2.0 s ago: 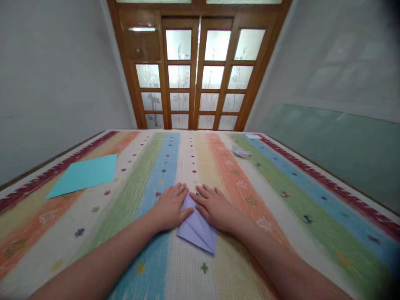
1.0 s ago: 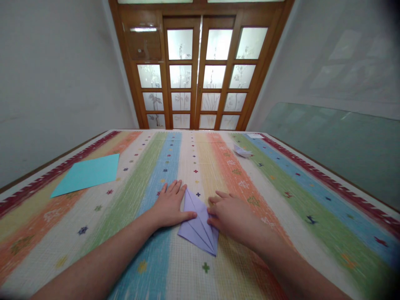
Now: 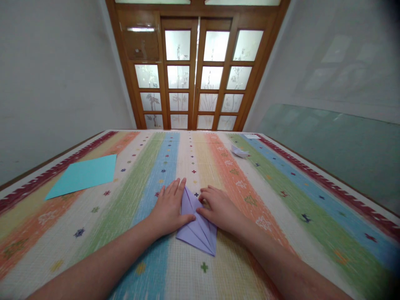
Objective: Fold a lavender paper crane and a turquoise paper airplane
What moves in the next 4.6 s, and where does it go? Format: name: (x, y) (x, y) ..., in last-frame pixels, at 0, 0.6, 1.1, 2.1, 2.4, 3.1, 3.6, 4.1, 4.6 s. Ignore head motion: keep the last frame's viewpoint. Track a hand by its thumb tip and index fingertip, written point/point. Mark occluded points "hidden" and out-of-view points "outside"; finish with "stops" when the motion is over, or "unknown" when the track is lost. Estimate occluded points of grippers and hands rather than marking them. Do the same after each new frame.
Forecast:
folded lavender origami paper: (197, 223) (194, 196) (190, 188) (194, 212) (192, 212) (189, 210) stops
left hand: (193, 218)/(186, 181) (188, 190)/(188, 190) (185, 188)/(183, 190) (191, 211)/(198, 206) (190, 210)/(197, 207) (174, 200)/(177, 199) (165, 194)/(167, 193) (161, 189)/(165, 183) (170, 183)/(172, 176)
right hand: (199, 210)/(200, 206) (203, 185)/(206, 186) (197, 194)/(200, 179) (201, 203)/(200, 205) (198, 215)/(196, 216) (201, 217)/(198, 218) (200, 217)/(198, 218) (200, 216)/(198, 219) (197, 218)/(197, 216)

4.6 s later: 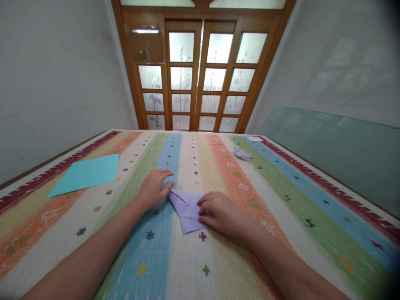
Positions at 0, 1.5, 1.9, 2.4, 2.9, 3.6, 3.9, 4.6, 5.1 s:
folded lavender origami paper: (191, 210) (191, 211) (193, 198) (199, 184) (198, 191) (186, 194) (190, 201) (191, 212) (193, 214)
left hand: (172, 183)/(174, 176) (181, 192)/(180, 194) (177, 184)/(176, 187) (173, 182)/(171, 175) (178, 186)/(187, 193) (184, 190)/(188, 188) (189, 196)/(193, 199) (181, 183)/(182, 190) (170, 175)/(171, 181)
right hand: (199, 219)/(199, 218) (199, 211)/(200, 193) (202, 199)/(210, 171) (209, 189)/(210, 190) (212, 198)/(208, 199) (202, 193)/(209, 171) (198, 196)/(196, 198) (195, 206)/(196, 207) (197, 207)/(198, 207)

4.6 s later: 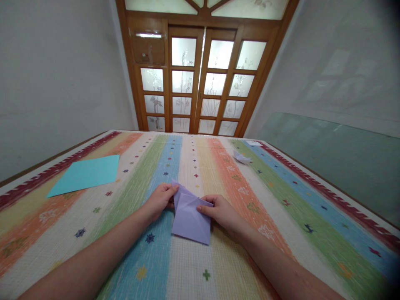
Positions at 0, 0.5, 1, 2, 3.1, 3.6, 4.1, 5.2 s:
folded lavender origami paper: (191, 215) (193, 217) (195, 221) (198, 229) (191, 235) (192, 235) (194, 213) (197, 210)
left hand: (182, 186)/(182, 193) (171, 177)/(172, 183) (186, 210)/(192, 209) (189, 224)/(193, 212) (184, 241)/(182, 234) (185, 267)/(186, 236) (182, 225)/(190, 225) (193, 226)/(192, 230)
right hand: (196, 209)/(196, 210) (197, 210)/(198, 210) (199, 211)/(194, 198) (203, 212)/(200, 213) (207, 219)/(192, 219) (208, 217)/(193, 221) (211, 214)/(202, 219) (211, 212)/(205, 213)

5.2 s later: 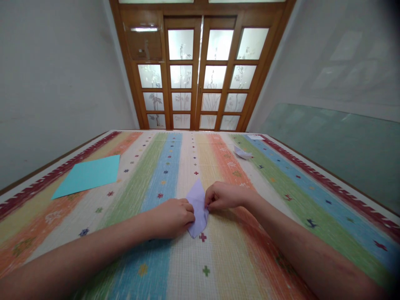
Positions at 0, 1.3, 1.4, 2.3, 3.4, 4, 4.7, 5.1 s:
folded lavender origami paper: (197, 208) (198, 207) (198, 208) (194, 199) (194, 202) (192, 200) (191, 200) (190, 198)
left hand: (193, 224)/(192, 228) (193, 231)/(203, 227) (192, 231)/(202, 229) (190, 215)/(194, 203) (188, 205)/(191, 199) (185, 204)/(192, 201) (183, 198)/(186, 193) (183, 196)/(184, 197)
right hand: (211, 210)/(206, 211) (214, 213)/(204, 207) (213, 215)/(204, 211) (206, 202)/(205, 204) (205, 197)/(207, 201) (202, 206)/(199, 198) (202, 191)/(204, 199) (203, 191)/(202, 197)

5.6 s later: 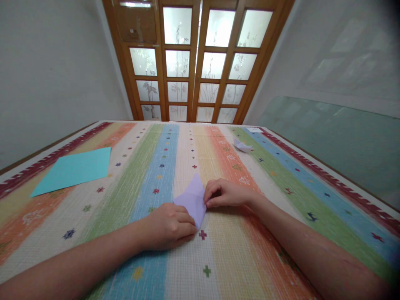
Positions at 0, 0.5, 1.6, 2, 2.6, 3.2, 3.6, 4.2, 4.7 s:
left hand: (194, 234)/(196, 237) (193, 239)/(193, 236) (188, 228)/(201, 225) (188, 231)/(200, 231) (185, 237)/(197, 239) (181, 236)/(197, 241) (180, 237)/(199, 241) (185, 236)/(206, 227) (182, 238)/(202, 242)
right hand: (208, 207)/(205, 207) (199, 200)/(201, 201) (198, 199)/(200, 201) (197, 199)/(200, 200) (197, 199)/(200, 199) (197, 199)/(199, 199) (198, 199)/(200, 199) (198, 197)/(195, 196) (198, 198)/(192, 195)

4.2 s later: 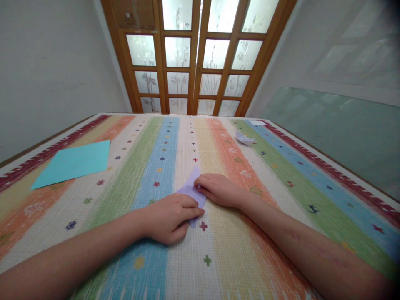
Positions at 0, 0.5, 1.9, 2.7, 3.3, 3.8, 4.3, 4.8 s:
folded lavender origami paper: (194, 194) (194, 194) (197, 194) (195, 198) (193, 195) (192, 192) (194, 200) (195, 205)
left hand: (186, 228)/(207, 219) (183, 230)/(203, 233) (198, 222)/(201, 199) (192, 200)/(193, 195) (178, 207)/(192, 208) (189, 202)/(190, 202) (185, 197)/(189, 194) (189, 204)/(193, 197)
right hand: (199, 189)/(196, 189) (199, 190)/(193, 188) (202, 199)/(193, 167) (204, 197)/(206, 196) (205, 197)/(197, 194) (203, 199)/(195, 195) (201, 198)/(194, 194) (198, 197)/(199, 200)

